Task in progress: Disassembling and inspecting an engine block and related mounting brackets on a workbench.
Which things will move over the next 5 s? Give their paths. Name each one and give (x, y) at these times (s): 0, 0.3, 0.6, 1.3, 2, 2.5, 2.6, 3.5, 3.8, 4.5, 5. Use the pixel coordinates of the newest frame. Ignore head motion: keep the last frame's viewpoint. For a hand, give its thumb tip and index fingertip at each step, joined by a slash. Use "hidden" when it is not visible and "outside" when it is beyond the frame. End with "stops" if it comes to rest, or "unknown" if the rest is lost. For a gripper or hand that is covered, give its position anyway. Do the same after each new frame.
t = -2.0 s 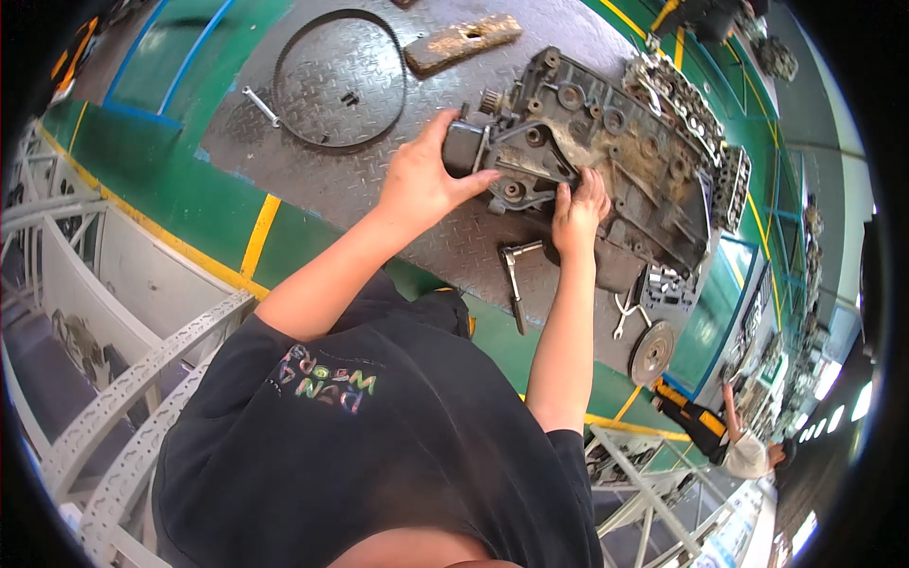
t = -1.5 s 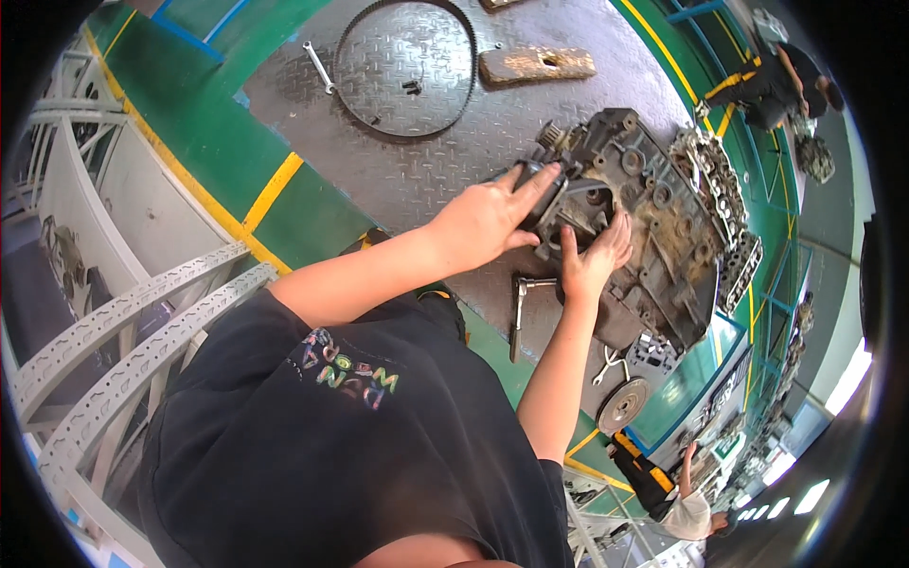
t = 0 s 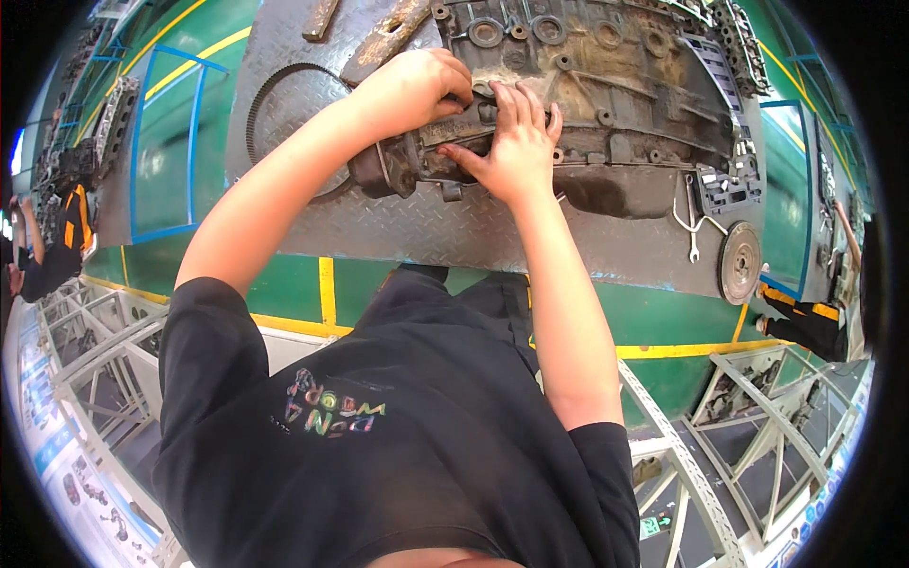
black engine mount bracket: (433, 149) (466, 135) (419, 140) (446, 124) (436, 126) (455, 132) (455, 130) (456, 132) (462, 133) (460, 138) (457, 138)
short dark bolt: hidden hidden hidden hidden hidden (572, 127) (566, 128) (552, 117) stops
left hand: (455, 111)/(463, 99) (463, 124)/(469, 100) (484, 137)/(479, 118) (522, 134)/(513, 124) (491, 169)/(487, 149) (489, 172)/(493, 149) (490, 171)/(492, 147) (499, 170)/(493, 147) stops
right hand: (447, 150)/(499, 86) (446, 146)/(509, 83) (494, 116)/(508, 80) (506, 120)/(508, 99) (519, 131)/(524, 99) (565, 122)/(572, 108) (565, 132)/(569, 117) (548, 127)/(556, 111) (562, 130)/(561, 113) (557, 126)/(557, 110) (552, 121)/(569, 123)

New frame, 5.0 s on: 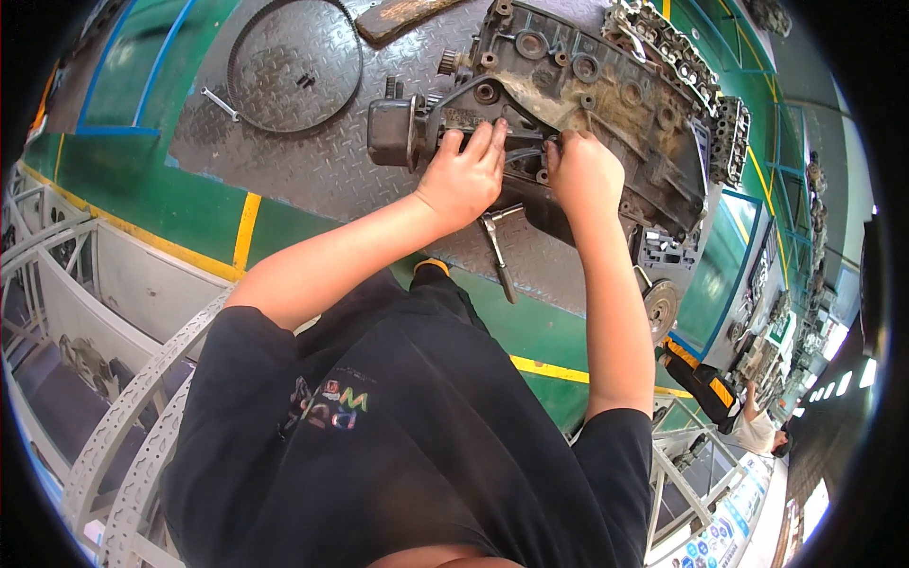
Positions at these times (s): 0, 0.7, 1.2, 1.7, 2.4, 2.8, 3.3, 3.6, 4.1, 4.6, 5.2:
black engine mount bracket: (462, 125) (468, 121) (452, 120) (457, 122) (472, 122) (473, 125) (472, 118) (469, 113) (471, 118) (476, 119) (480, 122)
ratchet wrench with extension and socket: (496, 244) (496, 244) (487, 220) (582, 274) (625, 203) (625, 176) (613, 187) (612, 185) (615, 173) (599, 186) (628, 222)
left hand: (490, 170)/(493, 150) (492, 169)/(495, 145) (478, 166)/(487, 143) (480, 169)/(489, 147) (494, 175)/(498, 147) (497, 177)/(504, 147) (490, 170)/(495, 145) (489, 168)/(496, 144) (493, 170)/(500, 142) (506, 175)/(534, 151) (509, 176)/(535, 152)
right hand: (554, 145)/(566, 152) (543, 184)/(556, 204) (480, 237)/(489, 226) (579, 283)/(574, 289) (613, 212)/(617, 210) (618, 177)/(632, 196) (605, 186)/(631, 188) (603, 188)/(631, 147) (606, 181)/(638, 153) (586, 203)/(615, 175) (611, 180)/(625, 178)

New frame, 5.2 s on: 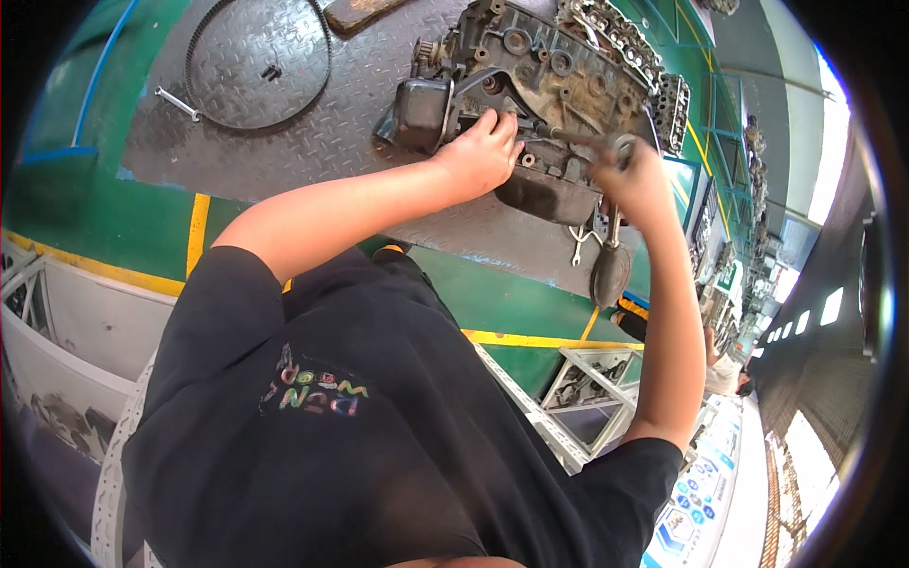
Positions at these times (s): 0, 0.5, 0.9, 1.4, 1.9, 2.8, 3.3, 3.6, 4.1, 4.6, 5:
black engine mount bracket: (469, 112) (469, 115) (465, 115) (469, 113) (467, 113) (473, 115) (473, 113) (472, 112) (482, 134) (464, 149) (466, 140)
ratchet wrench with extension and socket: (616, 199) (613, 199) (610, 170) (594, 166) (579, 156) (567, 228) (572, 210) (589, 213) (578, 214) (602, 225) (559, 281)
left hand: (497, 162)/(520, 138) (499, 167)/(519, 141) (495, 163)/(516, 140) (497, 161)/(517, 138) (498, 163)/(519, 139) (501, 165)/(519, 140) (503, 169)/(519, 143) (497, 166)/(523, 140) (446, 179)/(470, 138) (432, 209)/(401, 132) (421, 197)/(398, 119)
right hand: (597, 165)/(606, 162) (602, 152)/(618, 183) (607, 179)/(623, 143) (607, 178)/(614, 162) (598, 175)/(598, 154) (602, 166)/(593, 174) (575, 171)/(601, 150) (592, 172)/(604, 154) (595, 164)/(602, 151) (612, 186)/(623, 171) (557, 281)/(566, 262)

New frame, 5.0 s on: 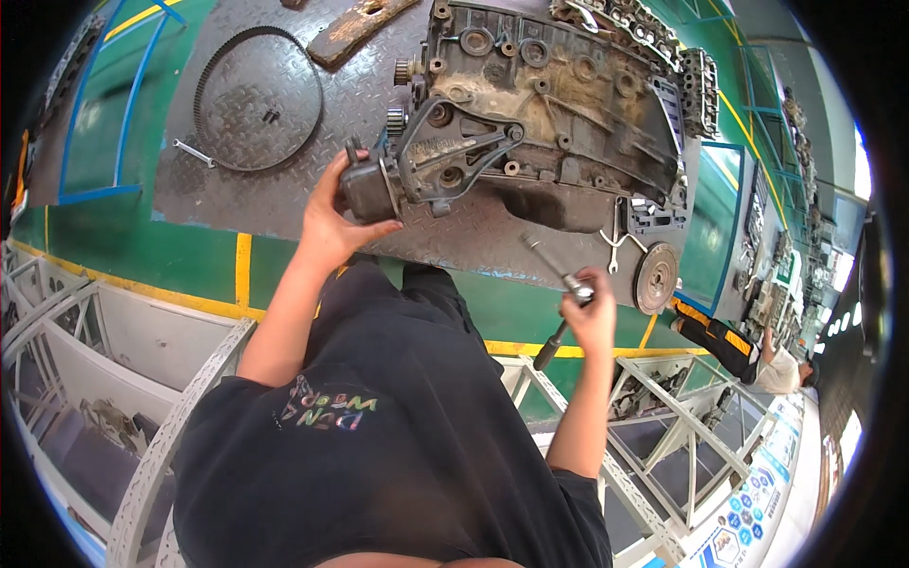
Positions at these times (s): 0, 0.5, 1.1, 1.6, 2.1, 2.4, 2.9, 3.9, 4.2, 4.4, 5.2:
black engine mount bracket: (432, 159) (407, 145) (414, 149) (410, 140) (414, 134) (411, 163) (421, 144) (411, 147) stops
ratchet wrench with extension and socket: (574, 295) (501, 241) (511, 244) (499, 243) (499, 243) (499, 243) (499, 243) hidden hidden hidden hidden
short dark bolt: (273, 115) (273, 115) (273, 115) (273, 115) (273, 115) (277, 116) outside (445, 112) (451, 96) (457, 121) (444, 100)
left hand: (396, 224)/(358, 152) (358, 211)/(330, 136) (376, 206)/(326, 137) (405, 204)/(374, 120) (430, 200)/(410, 122) (430, 207)/(420, 138) (395, 213)/(364, 123) (386, 218)/(358, 129) (383, 219)/(351, 128) stops
right hand: (568, 297)/(578, 275) (500, 249)/(506, 230) (507, 232)/(523, 222) (546, 203)/(534, 203) (310, 111)/(287, 119) (297, 115)/(298, 114) outside (444, 130)/(456, 115) (453, 118)/(464, 101) (461, 137)/(470, 113) (452, 112)/(459, 105)

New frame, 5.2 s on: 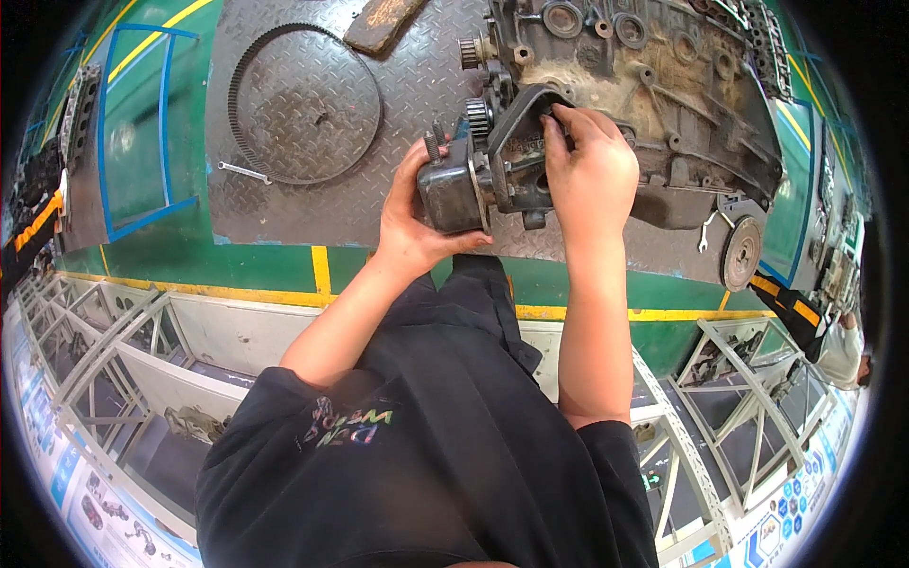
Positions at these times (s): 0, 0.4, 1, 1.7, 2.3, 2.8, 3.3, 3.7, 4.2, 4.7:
black engine mount bracket: (508, 168) (505, 166) (507, 172) (505, 160) (494, 143) (516, 147) (525, 148) (527, 155) (530, 161) (527, 162)
ratchet wrench with extension and socket: hidden hidden hidden hidden (590, 197) (628, 276) (677, 149) (688, 142) (664, 113) (672, 124)
left hand: (487, 247)/(431, 145) (484, 248)/(420, 144) (490, 251)/(433, 155) (486, 240)/(427, 140) (440, 208)/(376, 129) (471, 215)/(413, 129) (478, 204)/(427, 120) (493, 216)/(441, 125) (496, 213)/(442, 124) (501, 219)/(448, 123)
right hand: (555, 120)/(561, 110) (544, 128)/(543, 108) (544, 122)/(551, 110) (554, 121)/(567, 121) (596, 215)/(604, 212) (621, 299)/(634, 288) (664, 198)/(697, 157) (677, 230)/(683, 152) (674, 204)/(662, 123) (685, 209)/(686, 123)

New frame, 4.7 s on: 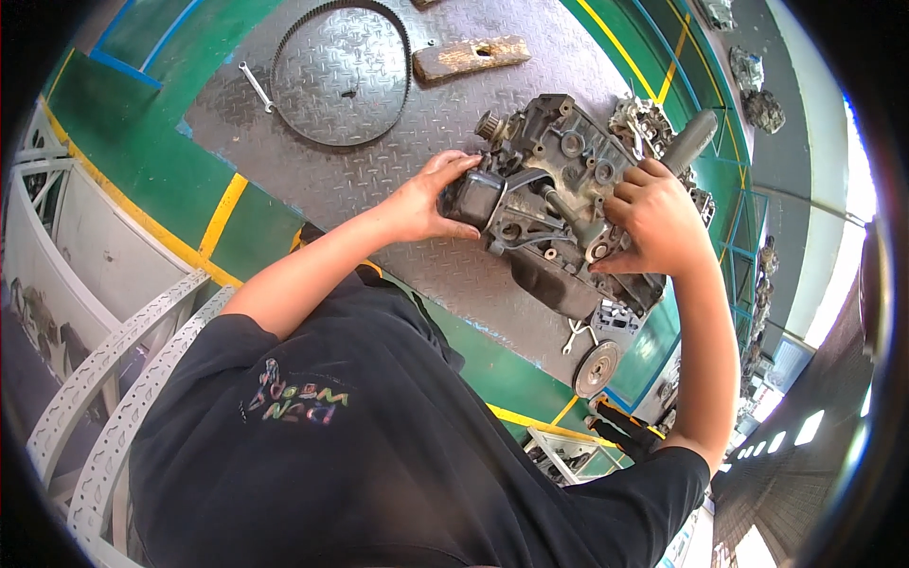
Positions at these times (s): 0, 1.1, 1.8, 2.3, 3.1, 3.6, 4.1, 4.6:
ratchet wrench with extension and socket: (614, 224) (499, 273) (541, 198) (528, 196) (630, 208) (608, 220) (541, 231) (512, 226)
left hand: (470, 239)/(478, 159) (474, 246)/(483, 169) (460, 238)/(479, 185) (461, 237)/(508, 183) (468, 235)/(477, 154) (465, 236)/(479, 160) (468, 240)/(481, 160) (463, 221)/(489, 157)
right hand: (608, 266)/(628, 221) (548, 243)/(557, 241) (604, 241)/(579, 230) (547, 234)/(573, 232) (606, 241)/(617, 203) (577, 235)/(623, 248) (584, 201)/(597, 203) (570, 221)/(580, 206)

